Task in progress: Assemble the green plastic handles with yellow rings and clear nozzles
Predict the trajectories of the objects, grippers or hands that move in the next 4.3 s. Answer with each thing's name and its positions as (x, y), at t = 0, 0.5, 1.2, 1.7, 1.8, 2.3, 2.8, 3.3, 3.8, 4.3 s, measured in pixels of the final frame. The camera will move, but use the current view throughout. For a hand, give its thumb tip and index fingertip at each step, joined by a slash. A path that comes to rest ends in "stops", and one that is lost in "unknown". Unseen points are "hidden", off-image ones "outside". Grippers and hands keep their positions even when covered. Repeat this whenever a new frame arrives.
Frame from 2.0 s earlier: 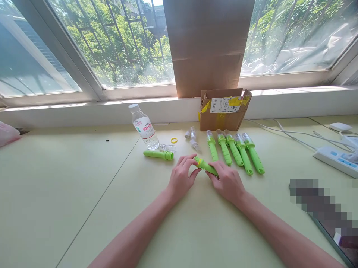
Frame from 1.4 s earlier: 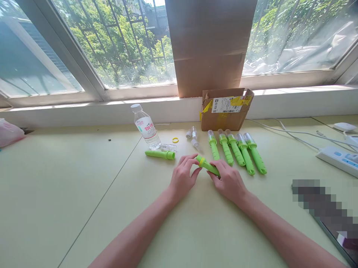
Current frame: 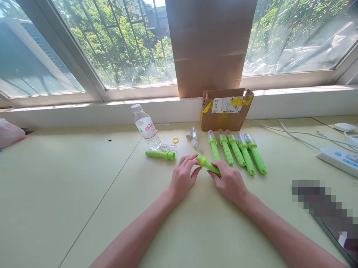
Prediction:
green plastic handle: (209, 165) (209, 166) (209, 166) (208, 164) (207, 164) (207, 164) (206, 165) (209, 163) (213, 159) (212, 159)
yellow ring: (202, 161) (203, 161) (203, 161) (202, 161) (202, 161) (201, 160) (201, 161) (204, 159) (208, 155) (207, 154)
left hand: (198, 168)/(200, 165) (200, 169)/(201, 166) (198, 168)/(200, 166) (199, 168)/(200, 165) (198, 168)/(200, 165) (198, 167)/(199, 165) (199, 168)/(197, 168) (196, 166)/(197, 168) (198, 163)/(198, 155) (203, 157)/(201, 145)
right hand: (211, 171)/(211, 167) (210, 171)/(209, 165) (211, 171)/(210, 164) (212, 169)/(210, 164) (213, 169)/(210, 164) (211, 170)/(210, 164) (211, 171)/(209, 165) (213, 169)/(211, 162) (215, 165)/(216, 159) (216, 165)/(215, 158)

